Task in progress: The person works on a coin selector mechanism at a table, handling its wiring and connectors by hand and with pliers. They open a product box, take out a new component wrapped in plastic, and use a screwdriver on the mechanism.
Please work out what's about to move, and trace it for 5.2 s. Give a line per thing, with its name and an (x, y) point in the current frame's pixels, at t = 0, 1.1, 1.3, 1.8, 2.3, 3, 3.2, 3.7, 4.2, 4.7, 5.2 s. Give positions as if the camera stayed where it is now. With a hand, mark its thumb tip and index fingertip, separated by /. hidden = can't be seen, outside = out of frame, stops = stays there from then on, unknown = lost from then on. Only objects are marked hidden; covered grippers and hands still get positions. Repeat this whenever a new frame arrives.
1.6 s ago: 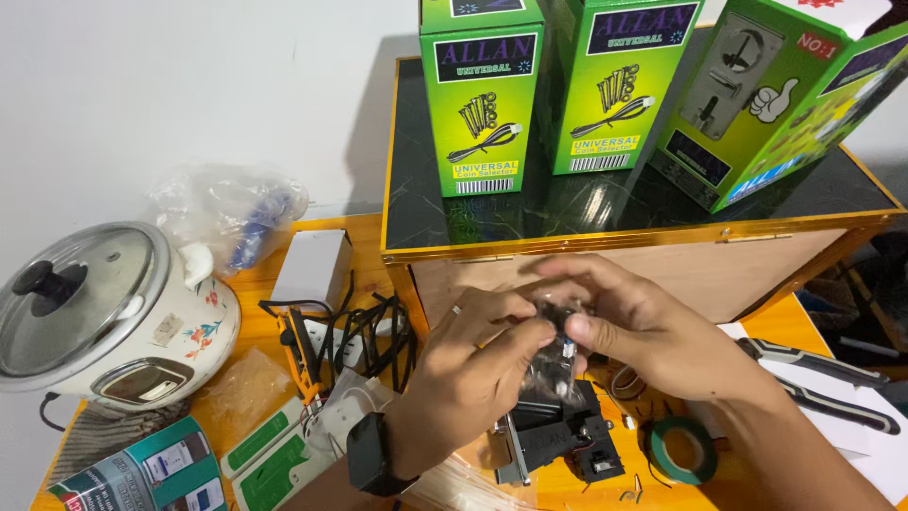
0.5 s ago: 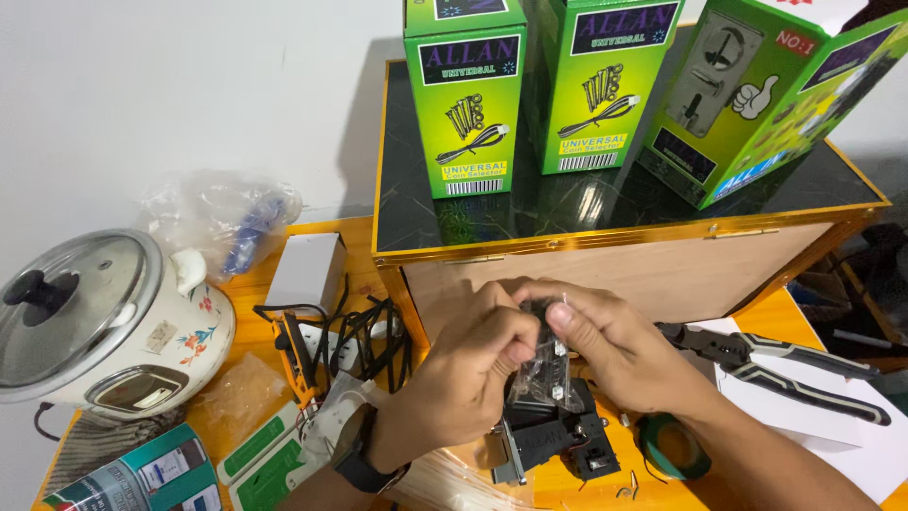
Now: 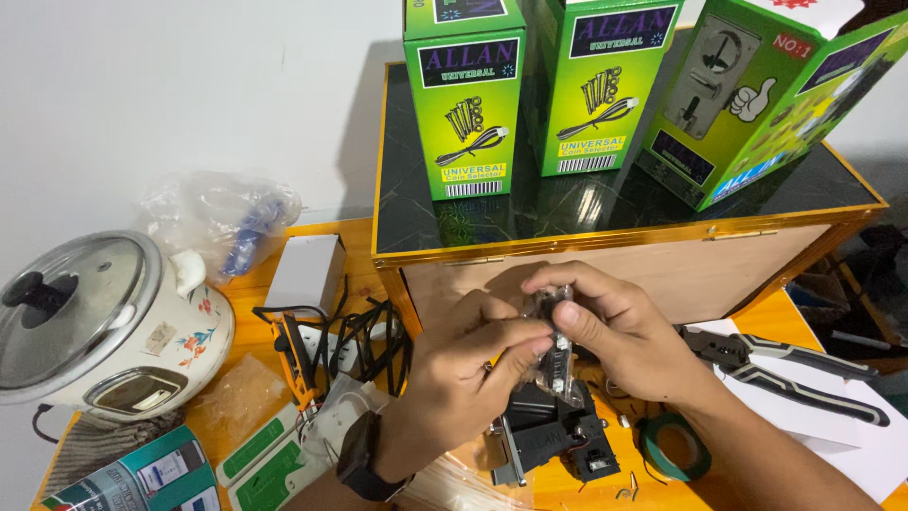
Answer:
small black circuit board: (556, 348) (549, 374) (548, 356) (542, 335) (537, 327) (532, 321) (529, 319) (528, 331) (524, 345) (532, 384) (531, 397)
small clear plastic bag: (553, 353) (547, 381) (541, 363) (539, 339) (537, 333) (529, 325) (526, 324) (525, 336) (522, 350) (529, 381) (532, 393)
black and orange screwdriver: hidden hidden hidden (579, 353) hidden hidden hidden (692, 243) (664, 233) (622, 262) (601, 279)
left hand: (546, 349)/(544, 327) (547, 369)/(529, 356) (536, 362)/(526, 351) (537, 342)/(530, 335) (527, 334)/(524, 318) (520, 321)/(519, 306) (518, 318)/(515, 302) (522, 323)/(518, 314) (526, 324)/(522, 325) (532, 361)/(538, 353) (526, 362)/(522, 363)
right hand: (558, 310)/(530, 294) (553, 321)/(536, 318) (575, 312)/(545, 284) (573, 324)/(563, 305) (567, 379)/(569, 377) (578, 382)/(579, 376) (562, 375)/(539, 339) (667, 274)/(654, 245) (659, 249)/(624, 242) (629, 261)/(596, 265) (620, 284)/(581, 287)

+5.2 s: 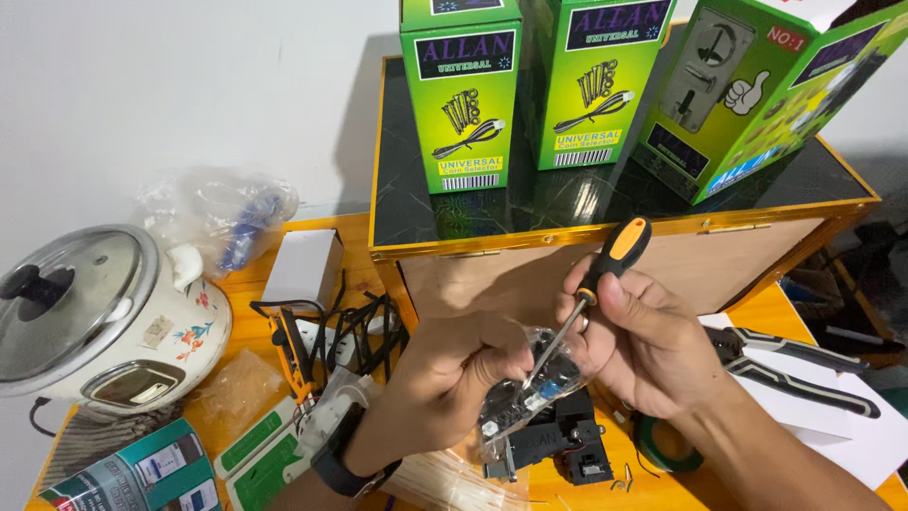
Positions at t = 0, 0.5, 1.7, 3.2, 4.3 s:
small black circuit board: (528, 395) (523, 396) (521, 338) (538, 347) (572, 312)
small clear plastic bag: (529, 390) (521, 394) (517, 343) (535, 356) (551, 307)
black and orange screwdriver: (599, 277) (598, 286) (566, 371) hidden (566, 361)
left hand: (523, 360)/(519, 360) (519, 359)/(519, 359) (508, 321)/(507, 308) (533, 340)/(530, 339) (506, 330)/(494, 305)
right hand: (618, 282)/(579, 285) (619, 296)/(578, 284) (590, 393)/(582, 374) (551, 319)/(541, 300) (606, 291)/(591, 253)

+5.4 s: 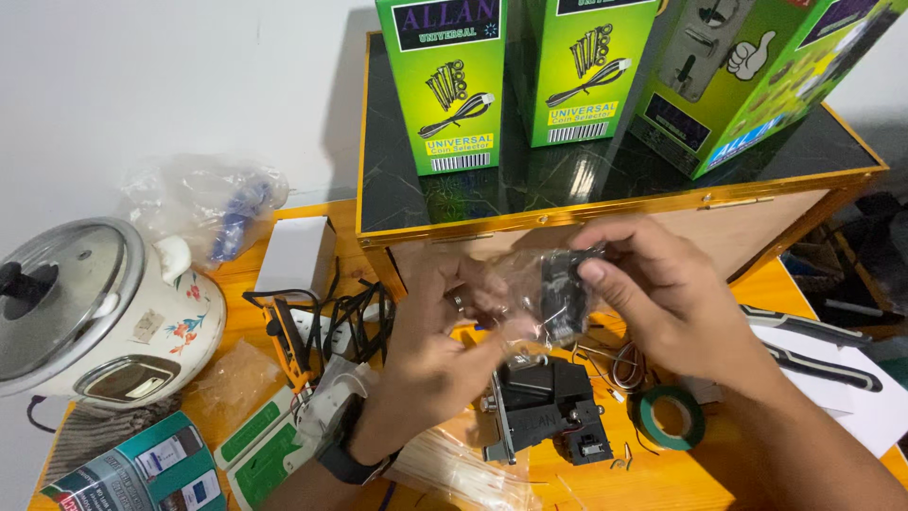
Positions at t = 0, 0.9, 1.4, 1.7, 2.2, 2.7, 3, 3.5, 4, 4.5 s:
small black circuit board: (563, 295) (525, 294) (522, 299) (500, 316) (485, 321) (474, 321) (469, 321) (503, 318) (515, 324) (512, 325)
small clear plastic bag: (541, 295) (512, 301) (516, 301) (592, 225) (561, 306) (528, 323) (534, 318) hidden hidden hidden
black and orange screwdriver: (590, 348) (590, 348) (590, 348) (590, 348) (590, 348) hidden hidden hidden (644, 226) (647, 190)
left hand: (531, 329)/(492, 275) (509, 298)/(505, 279) (517, 309)/(510, 293) (492, 314)/(497, 279) (522, 326)/(519, 314) (494, 336)/(489, 326) (495, 338)/(481, 280) (487, 344)/(514, 251) (486, 340)/(516, 249) (479, 285)/(535, 267)
right hand: (588, 276)/(578, 252) (566, 303)/(571, 273) (569, 310)/(564, 303) (646, 252)/(639, 248) (605, 315)/(584, 291) (577, 350)/(567, 340) (567, 346)/(571, 347) (557, 356)/(561, 342) (655, 241)/(645, 175) (630, 232)/(745, 84)

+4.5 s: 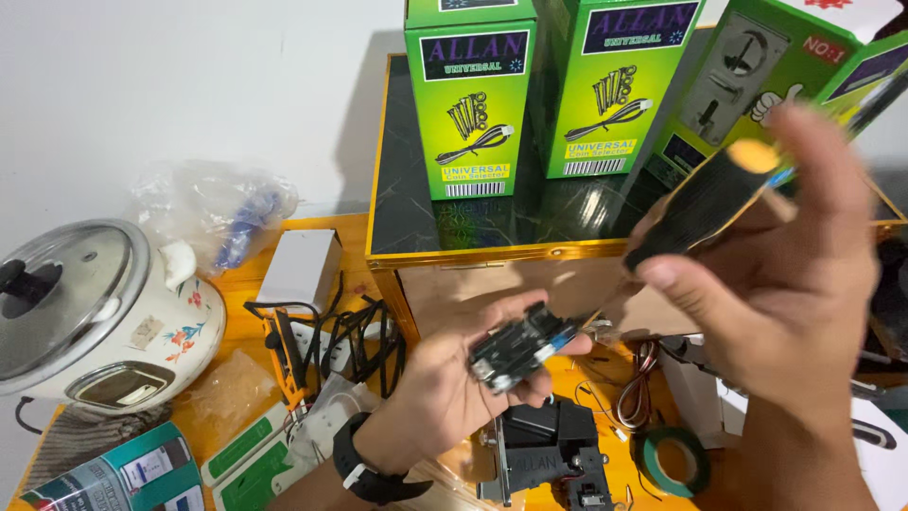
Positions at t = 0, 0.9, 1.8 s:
black and orange screwdriver: (678, 230) (634, 263) (638, 294)
left hand: (491, 306)/(547, 290) (532, 366)/(545, 313) (545, 367)/(560, 321)
right hand: (651, 265)/(777, 128) (627, 307)/(693, 186) (641, 338)/(678, 250)

